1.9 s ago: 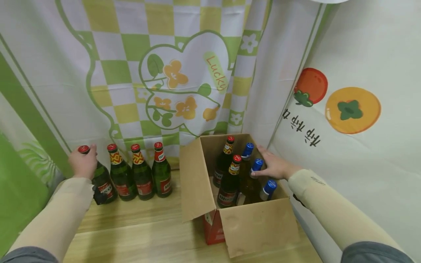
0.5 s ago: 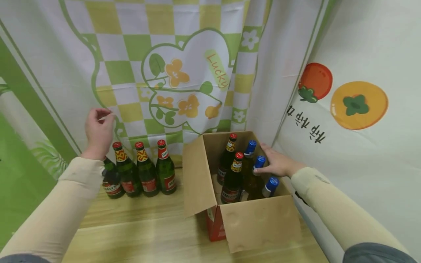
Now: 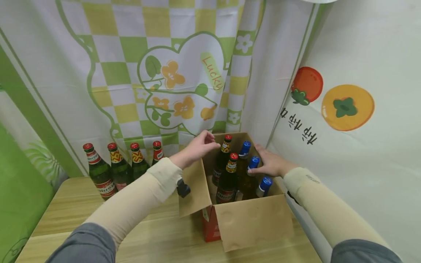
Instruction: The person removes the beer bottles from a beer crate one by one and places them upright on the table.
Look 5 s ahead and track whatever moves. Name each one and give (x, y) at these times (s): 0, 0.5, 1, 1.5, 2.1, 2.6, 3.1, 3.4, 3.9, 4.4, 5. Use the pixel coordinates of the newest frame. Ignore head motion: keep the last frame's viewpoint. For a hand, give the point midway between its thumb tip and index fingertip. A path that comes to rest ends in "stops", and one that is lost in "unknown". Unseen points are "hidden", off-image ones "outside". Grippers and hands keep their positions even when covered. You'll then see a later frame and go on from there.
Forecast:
green beer bottle with red cap and yellow neck label: (228, 181) (228, 181) (227, 187) (226, 191) (221, 183) (205, 144) (138, 132) (98, 147) (61, 164) (65, 174) (67, 184)
left hand: (218, 141) (235, 155) (240, 173) (242, 183) (238, 158) (200, 107) (134, 82) (100, 102) (62, 121) (62, 136) (57, 150)

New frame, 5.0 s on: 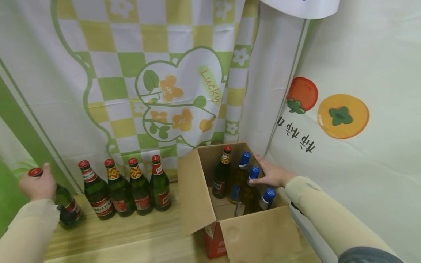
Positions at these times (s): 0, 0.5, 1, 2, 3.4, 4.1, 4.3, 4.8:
green beer bottle with red cap and yellow neck label: (62, 202) (68, 199) (69, 196) (71, 193) (101, 199) stops

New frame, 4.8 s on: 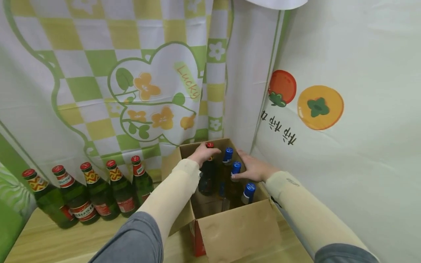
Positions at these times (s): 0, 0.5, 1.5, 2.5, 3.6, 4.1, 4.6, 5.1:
green beer bottle with red cap and yellow neck label: (207, 172) (206, 175) (193, 133) (118, 157) (128, 197) (130, 202) (131, 205) (133, 207)
left hand: (218, 146) (218, 157) (192, 94) (130, 111) (138, 162) (139, 167) (144, 169) (146, 171)

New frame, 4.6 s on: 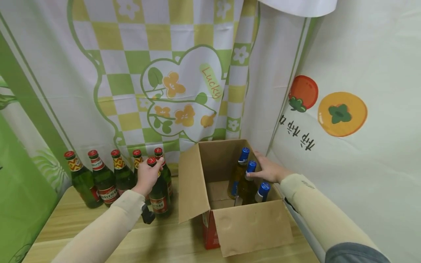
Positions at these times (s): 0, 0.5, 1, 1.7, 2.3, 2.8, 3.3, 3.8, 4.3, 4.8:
clear bottle of golden beer with blue cap: (237, 173) (237, 173) (237, 173) (237, 173) (237, 173) (237, 173) (237, 179) (233, 177) (217, 138) (168, 115)
left hand: (166, 161) (167, 164) (169, 165) (166, 155) (226, 134) (247, 146) (250, 158) (246, 151) (225, 105) (176, 71)

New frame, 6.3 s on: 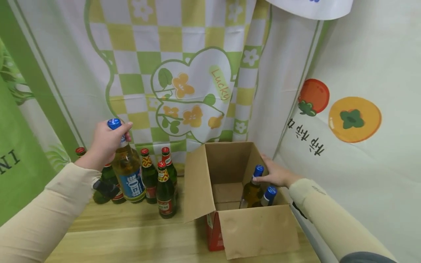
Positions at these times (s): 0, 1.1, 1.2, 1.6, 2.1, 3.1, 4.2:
clear bottle of golden beer with blue cap: (127, 167) (141, 181) (142, 182) (145, 187) (146, 190) (147, 194) (147, 194)
left hand: (135, 127) (150, 152) (150, 153) (152, 157) (154, 163) (151, 147) (265, 171)

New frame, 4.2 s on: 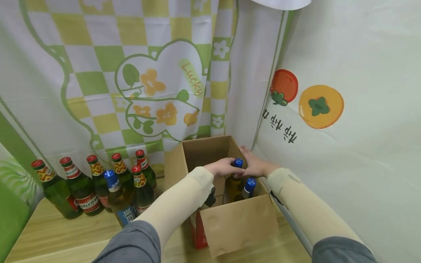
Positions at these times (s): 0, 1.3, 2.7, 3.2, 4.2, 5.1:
clear bottle of golden beer with blue cap: (232, 186) (206, 146) (70, 151) (40, 177) (78, 207) (85, 210)
left hand: (243, 164) (214, 108) (71, 91) (33, 120) (81, 169) (87, 175)

